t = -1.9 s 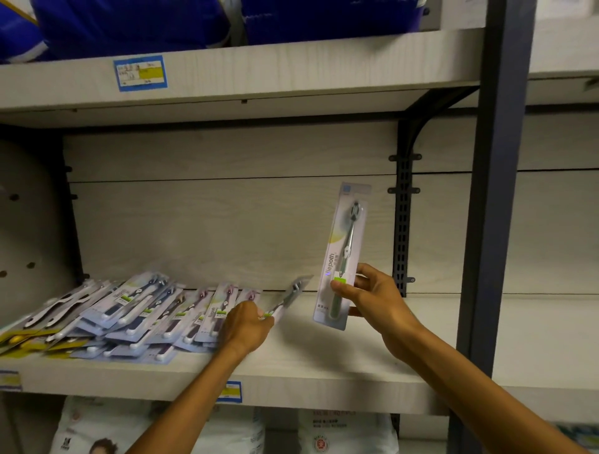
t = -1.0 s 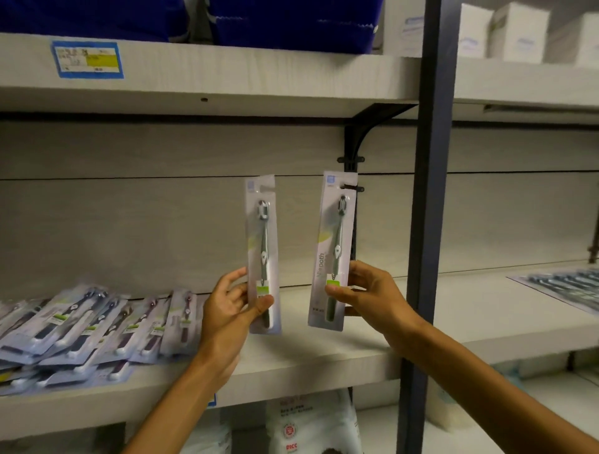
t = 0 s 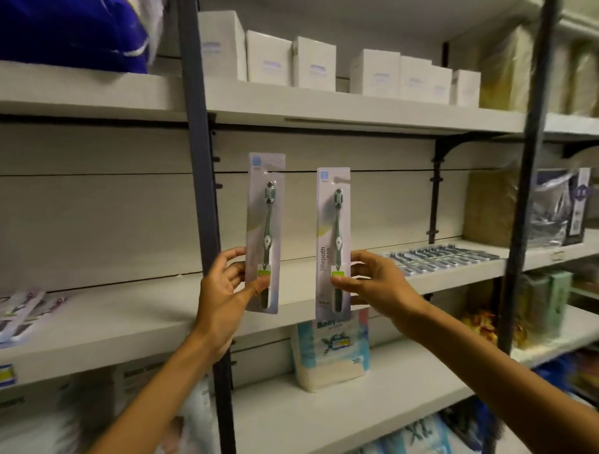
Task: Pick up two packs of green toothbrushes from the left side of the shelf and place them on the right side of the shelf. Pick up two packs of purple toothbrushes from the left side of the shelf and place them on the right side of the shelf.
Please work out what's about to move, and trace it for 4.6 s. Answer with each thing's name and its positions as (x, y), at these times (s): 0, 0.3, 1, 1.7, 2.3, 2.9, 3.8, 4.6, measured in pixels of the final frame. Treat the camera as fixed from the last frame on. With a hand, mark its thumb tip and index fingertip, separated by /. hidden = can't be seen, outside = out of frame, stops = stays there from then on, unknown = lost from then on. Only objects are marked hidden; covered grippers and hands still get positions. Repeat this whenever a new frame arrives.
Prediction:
green toothbrush pack: (333, 243) (370, 241) (368, 260) (376, 274) (376, 274) (376, 274) hidden hidden
green toothbrush pack: (266, 233) (309, 228) (319, 237) (326, 241) (338, 238) (358, 272) hidden hidden
left hand: (271, 279)/(253, 249) (317, 263)/(303, 242) (330, 259)/(319, 250) (336, 263)/(325, 253) (337, 251)/(321, 245) (332, 253)/(314, 240) (325, 256)/(287, 235) outside
right hand: (333, 276)/(334, 260) (373, 260)/(374, 251) (370, 262)/(369, 250) (356, 247)/(351, 236) (343, 240)/(341, 229) (358, 268)/(351, 260) (344, 242)/(337, 215) (53, 300)/(70, 240)

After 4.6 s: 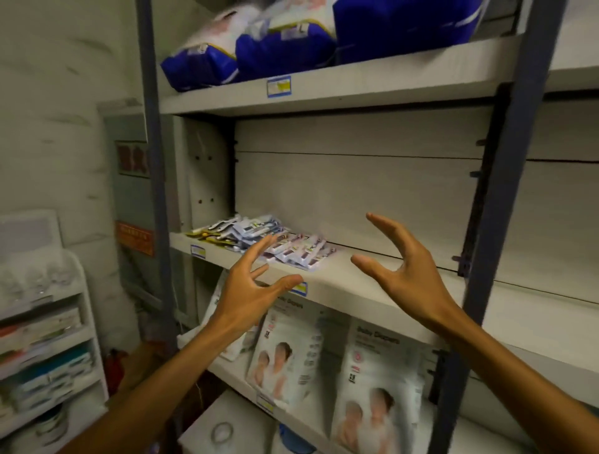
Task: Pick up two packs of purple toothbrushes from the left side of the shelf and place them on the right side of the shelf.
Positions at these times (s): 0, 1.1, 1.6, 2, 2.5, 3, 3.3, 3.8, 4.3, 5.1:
purple toothbrush pack: outside outside (277, 235) (303, 204) (333, 210) (348, 210) (353, 211) (374, 203) (456, 200) outside
purple toothbrush pack: hidden (306, 248) (306, 248) (306, 248) (307, 246) (307, 244) (304, 229) (321, 200) (389, 184) outside
left hand: (298, 276)/(275, 230) (280, 240)/(275, 241) (281, 240)/(276, 244) (300, 226)/(294, 219) (311, 228)/(307, 218) (314, 250)/(304, 242) (310, 240)/(302, 226) (323, 222)/(320, 209) (388, 225)/(377, 200) outside
right hand: (356, 255)/(371, 209) (355, 226)/(370, 207) (329, 225)/(341, 209) (315, 222)/(325, 213) (332, 227)/(335, 223) (352, 223)/(355, 217) (353, 227)/(361, 220) (372, 227)/(383, 215) (453, 238)/(465, 218) outside

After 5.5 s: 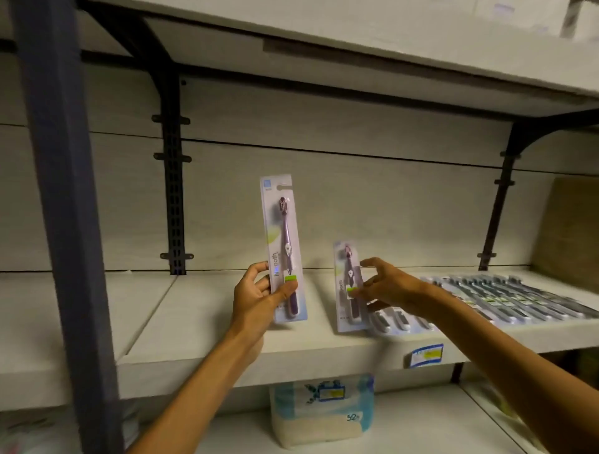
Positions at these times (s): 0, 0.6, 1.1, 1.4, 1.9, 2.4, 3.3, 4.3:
purple toothbrush pack: (350, 286) (349, 307) (354, 313) (354, 313) (354, 313) (354, 313) (354, 313) hidden
purple toothbrush pack: (284, 248) (284, 256) (289, 257) (318, 243) (327, 268) (324, 304) (346, 317) hidden
left hand: (295, 284)/(281, 266) (291, 286)/(280, 271) (294, 286)/(282, 272) (324, 284)/(307, 261) (311, 273)/(275, 234) (289, 285)/(255, 246) (171, 247)/(115, 188) outside
right hand: (355, 296)/(356, 269) (350, 305)/(337, 302) (354, 271)/(345, 254) (332, 257)/(327, 236) (317, 266)/(325, 254) (315, 294)/(316, 286) (284, 232)/(293, 183) outside

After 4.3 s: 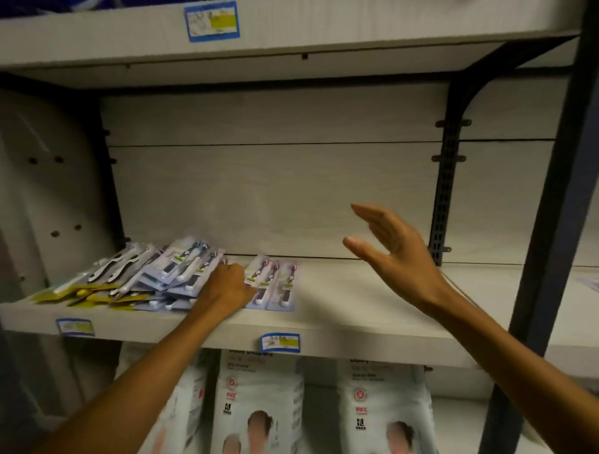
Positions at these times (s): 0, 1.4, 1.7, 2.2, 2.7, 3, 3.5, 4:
purple toothbrush pack: (234, 279) (320, 215) (333, 221) (354, 220) (385, 207) (449, 193) outside outside
purple toothbrush pack: (264, 284) hidden (266, 279) (266, 236) (298, 211) (346, 204) (547, 187) outside
left hand: (256, 283)/(239, 282) (269, 259)/(260, 257) (269, 283)/(259, 284) (268, 247)/(255, 249) (306, 247)/(289, 215) (354, 251)/(332, 216) (551, 263)/(489, 205) outside
right hand: (348, 241)/(354, 201) (324, 239)/(327, 230) (339, 242)/(341, 233) (357, 244)/(359, 231) (385, 237)/(391, 223) (450, 239)/(449, 220) outside outside

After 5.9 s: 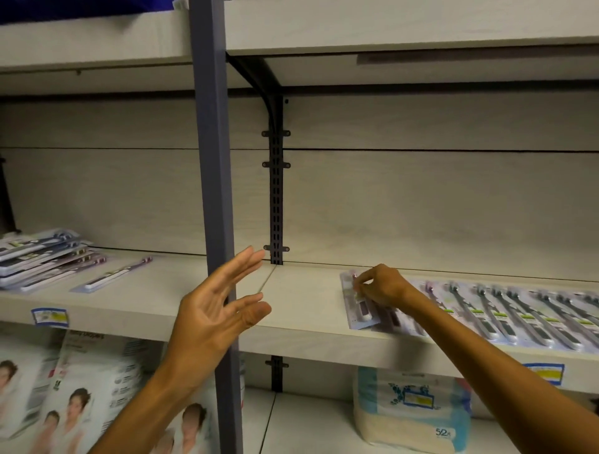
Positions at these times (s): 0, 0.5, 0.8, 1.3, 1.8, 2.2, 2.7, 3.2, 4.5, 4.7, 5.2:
purple toothbrush pack: (114, 274) (114, 274) (114, 274) (114, 274) (112, 270) (109, 240) (129, 220) (150, 221) (157, 195) (172, 191) (318, 225)
purple toothbrush pack: hidden hidden hidden hidden (10, 271) (10, 271) (33, 266) (53, 261) (8, 192) outside (39, 205)
left hand: (276, 306)/(259, 249) (106, 297)/(113, 253) (75, 275)/(71, 241) (73, 271)/(75, 256) (90, 275)/(86, 279) (75, 262)/(73, 257) (51, 246)/(60, 231) (64, 268)/(60, 265) (73, 230)/(71, 204) (75, 230)/(83, 201) (115, 250)/(141, 217)
right hand: (359, 283)/(354, 284) (344, 240)/(346, 222) (237, 209)/(250, 161) (40, 224)/(71, 194) (68, 241)/(92, 226) (86, 240)/(120, 233) (93, 245)/(108, 230) (121, 247)/(133, 228) (119, 227)/(135, 205) (128, 231)/(140, 204) (284, 257)/(301, 236)

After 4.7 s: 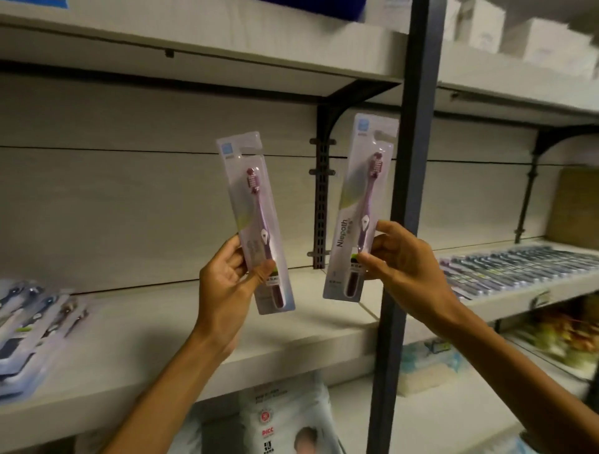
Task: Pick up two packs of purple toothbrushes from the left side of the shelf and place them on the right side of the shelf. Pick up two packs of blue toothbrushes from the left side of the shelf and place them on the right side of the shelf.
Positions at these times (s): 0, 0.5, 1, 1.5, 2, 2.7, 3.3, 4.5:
purple toothbrush pack: (361, 208) (467, 226) (406, 279) (414, 286) (487, 288) (487, 288) (487, 288) hidden
purple toothbrush pack: (256, 223) (428, 238) (543, 249) (501, 256) (541, 246) (427, 276) (427, 287) hidden
left hand: (274, 265)/(261, 229) (408, 274)/(368, 238) (518, 293)/(441, 255) (469, 298)/(444, 264) (494, 284)/(476, 247) (519, 295)/(441, 242) (468, 290)/(382, 241) outside
right hand: (357, 255)/(359, 225) (480, 254)/(473, 236) (419, 274)/(412, 267) (423, 270)/(413, 264) (477, 257)/(466, 245) (404, 267)/(403, 260) (424, 236)/(420, 217) (149, 289)/(164, 239)

